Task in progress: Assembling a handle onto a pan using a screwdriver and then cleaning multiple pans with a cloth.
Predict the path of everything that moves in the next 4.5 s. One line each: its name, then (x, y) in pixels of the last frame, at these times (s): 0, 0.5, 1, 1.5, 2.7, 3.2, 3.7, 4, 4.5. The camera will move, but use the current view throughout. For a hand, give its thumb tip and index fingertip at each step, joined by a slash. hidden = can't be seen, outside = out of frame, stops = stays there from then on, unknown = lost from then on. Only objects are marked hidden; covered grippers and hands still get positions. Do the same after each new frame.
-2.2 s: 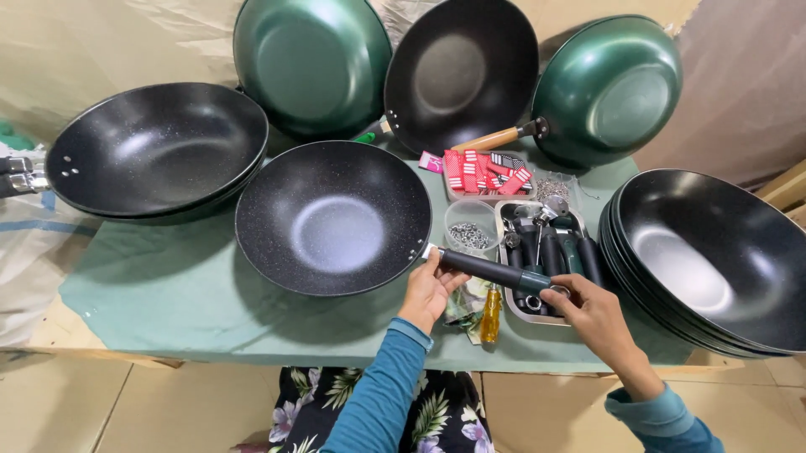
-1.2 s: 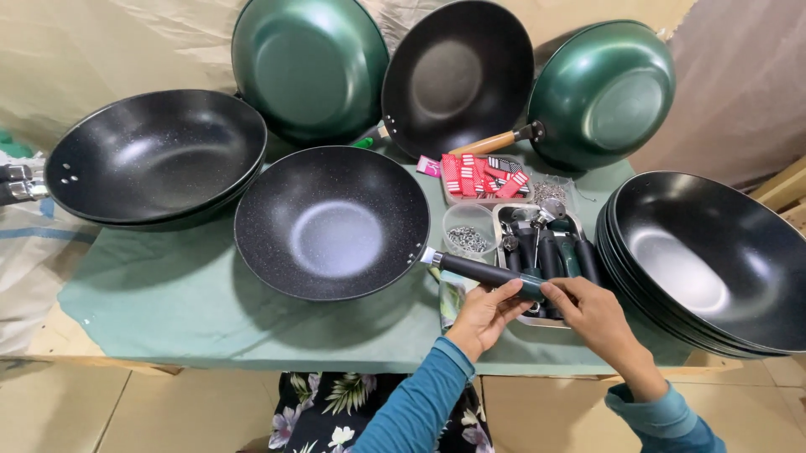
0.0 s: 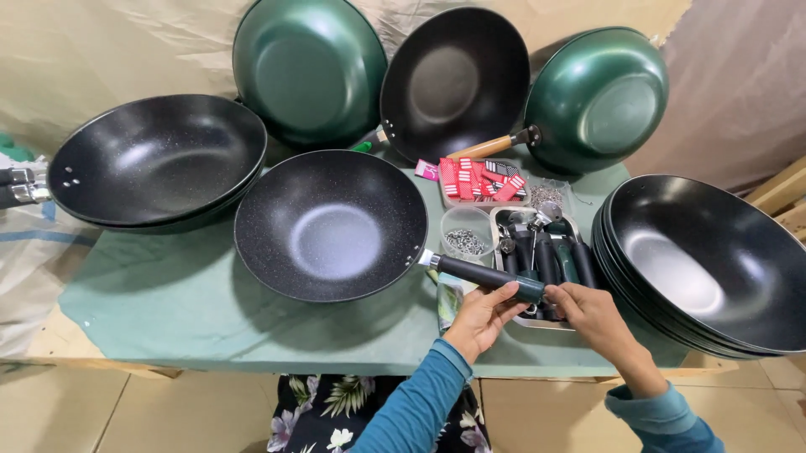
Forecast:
left hand: (510, 288)/(511, 286) (511, 287)/(511, 285) (515, 282)/(508, 278) (513, 282)/(506, 278) (509, 284)/(510, 282) (509, 284)/(511, 282) (509, 286)/(509, 282) (506, 293)/(513, 303) (474, 212)/(482, 206)
right hand: (553, 293)/(553, 311) (547, 307)/(549, 286) (553, 286)/(549, 306) (550, 280)/(552, 301) (545, 299)/(548, 280) (545, 298)/(547, 292) (546, 299)/(545, 292) (547, 304)/(554, 289) (520, 212)/(515, 207)

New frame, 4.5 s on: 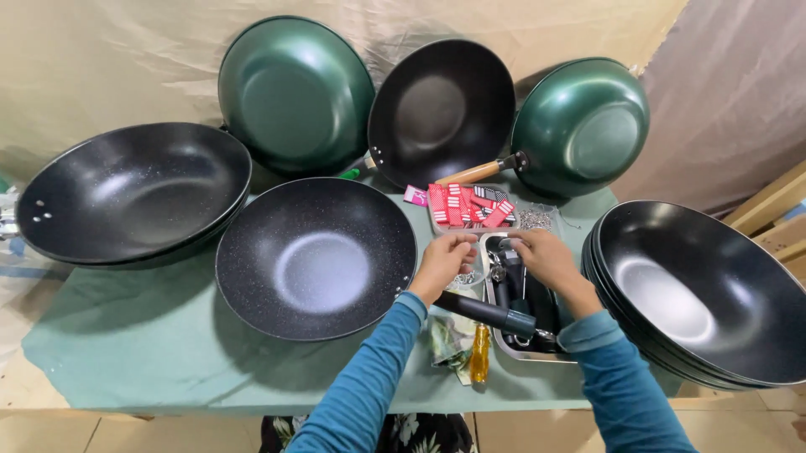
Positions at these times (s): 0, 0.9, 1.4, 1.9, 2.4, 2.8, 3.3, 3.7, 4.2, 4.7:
red striped tag: hidden hidden hidden hidden (481, 225) (494, 228) (497, 242) (487, 244) (481, 305) (469, 378)
small metal ball chain: hidden hidden hidden hidden hidden (552, 193) (565, 191) (563, 185) (537, 258) (468, 332)
left hand: (467, 244)/(475, 238) (472, 223)/(482, 217) (472, 223)/(475, 223) (477, 231)/(477, 223) (478, 234)/(477, 225) (488, 238)/(486, 227) (498, 243)/(493, 236) (488, 245)/(485, 239) (479, 282)/(496, 283) (468, 346)/(473, 333)
right hand: (513, 243)/(508, 238) (489, 207)/(491, 220) (508, 211)/(502, 207) (536, 225)/(539, 226) (536, 227)/(540, 227) (561, 191)/(560, 187) (570, 177)/(572, 176) (572, 169)/(571, 169) (555, 251)/(540, 245) (483, 334)/(469, 322)

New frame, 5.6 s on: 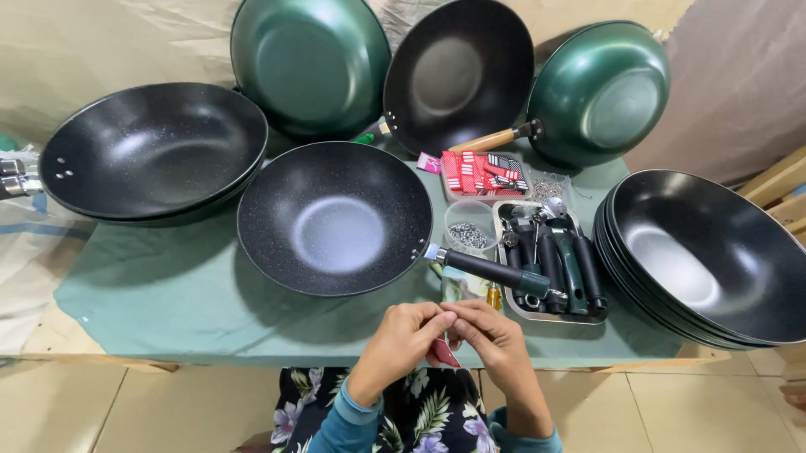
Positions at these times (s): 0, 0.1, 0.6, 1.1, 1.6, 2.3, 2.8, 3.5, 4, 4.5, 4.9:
red striped tag: (445, 352) (445, 351) (448, 334) (455, 343) (462, 343) (459, 339) (470, 340) (492, 328) (500, 308) (524, 313) (525, 316)
small metal ball chain: (467, 310) (467, 312) (467, 324) (463, 317) (469, 320) (469, 316) (480, 320) (496, 326) (520, 312) (547, 307) (541, 310)
left hand: (450, 321)/(450, 340) (448, 321)/(447, 339) (451, 323)/(456, 324) (452, 319)/(461, 310) (456, 325)/(468, 315) (455, 321)/(464, 307) (473, 326)/(480, 315) (486, 324)/(484, 316) (496, 307)/(496, 298) (521, 317)/(519, 309) (520, 318)/(518, 310)
right hand: (457, 327)/(444, 311) (456, 326)/(445, 318) (482, 321)/(475, 315) (469, 329)/(470, 319) (474, 333)/(475, 324) (468, 331)/(473, 321) (481, 329)/(485, 318) (497, 337)/(497, 326) (539, 326)/(536, 317) (573, 314)/(566, 303) (552, 308)/(579, 299)

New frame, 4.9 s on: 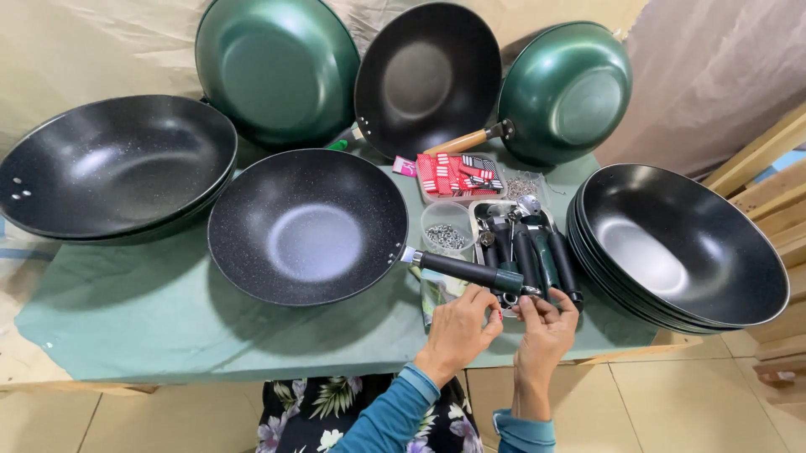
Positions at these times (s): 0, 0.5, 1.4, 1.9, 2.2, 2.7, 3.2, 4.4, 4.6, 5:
red striped tag: (499, 313) (500, 314) (525, 296) (515, 322) (512, 321) (497, 305) (495, 326) (505, 321) stops
small metal ball chain: (515, 306) (520, 300) (534, 295) (532, 303) (526, 308) (511, 296) (509, 295) (523, 290) stops
left hand: (494, 316)/(492, 308) (495, 318)/(494, 312) (517, 290)/(513, 286) (519, 286)/(514, 281) (513, 288)/(511, 284) (503, 302)/(500, 294) (502, 299)/(497, 300) (515, 289)/(513, 291) stops
right hand: (526, 303)/(552, 293) (534, 297)/(542, 281) (535, 300)/(536, 291) (531, 312)/(536, 302) (533, 314)/(533, 307) (514, 305)/(515, 298) (513, 304)/(513, 297) (526, 298)/(527, 290) stops

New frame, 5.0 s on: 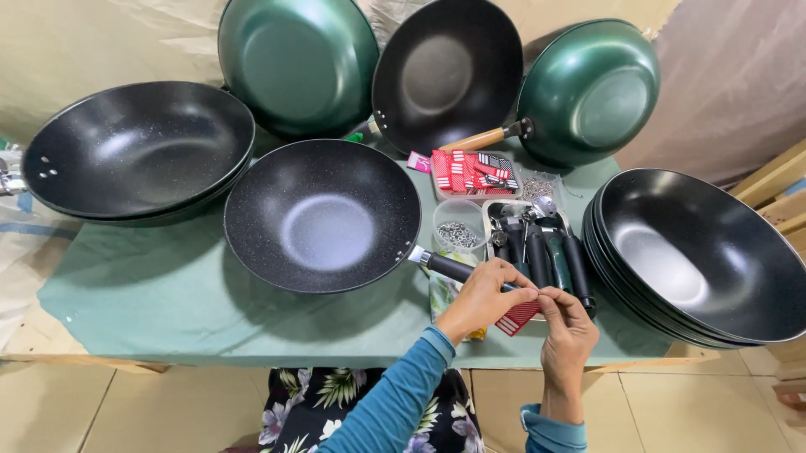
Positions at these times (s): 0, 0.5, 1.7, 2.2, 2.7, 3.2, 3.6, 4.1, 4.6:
red striped tag: (518, 317) (517, 317) (514, 319) (511, 324) (516, 298) (516, 295) (519, 323) (521, 299) (515, 326)
right hand: (543, 301)/(545, 294) (542, 304)/(545, 292) (535, 303)/(551, 285) (536, 304)/(558, 287) (535, 303)/(560, 284) (536, 303)/(566, 290) (544, 305)/(576, 298) (542, 301)/(574, 293) (540, 300)/(564, 284)

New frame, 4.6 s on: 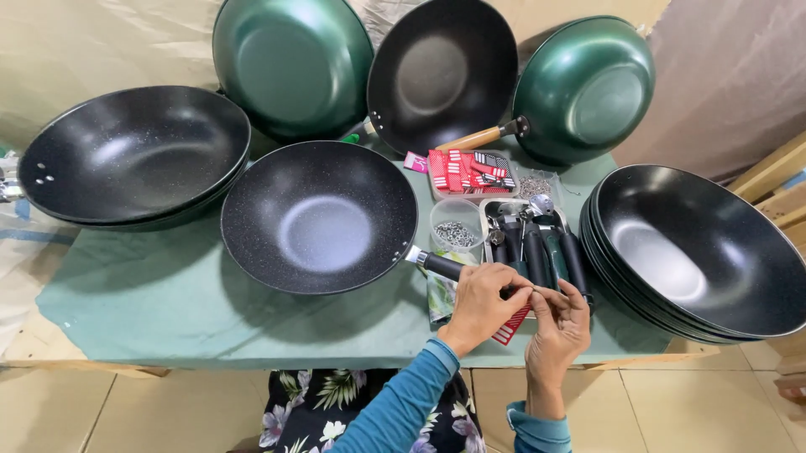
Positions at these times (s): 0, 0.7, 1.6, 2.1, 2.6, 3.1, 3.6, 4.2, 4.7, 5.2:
small metal ball chain: (533, 289) (532, 291) (528, 291) (529, 290) (529, 292) (527, 292) (528, 291) (528, 293) (525, 291) (532, 310)
left hand: (526, 291)/(525, 292) (526, 291)/(524, 289) (522, 294)/(519, 293) (522, 292)/(521, 290) (521, 295)/(516, 294) (518, 294)/(515, 294) (519, 294)/(515, 294) (523, 296)/(520, 294) (519, 291)/(515, 291) (497, 286)/(499, 280)
right hand: (536, 298)/(559, 282) (536, 299)/(562, 280) (532, 301)/(554, 280) (531, 300)/(532, 294) (532, 299)/(537, 291) (528, 299)/(531, 291) (529, 299)/(533, 292) (530, 297)/(532, 292) (529, 297)/(527, 293) (552, 302)/(537, 293)

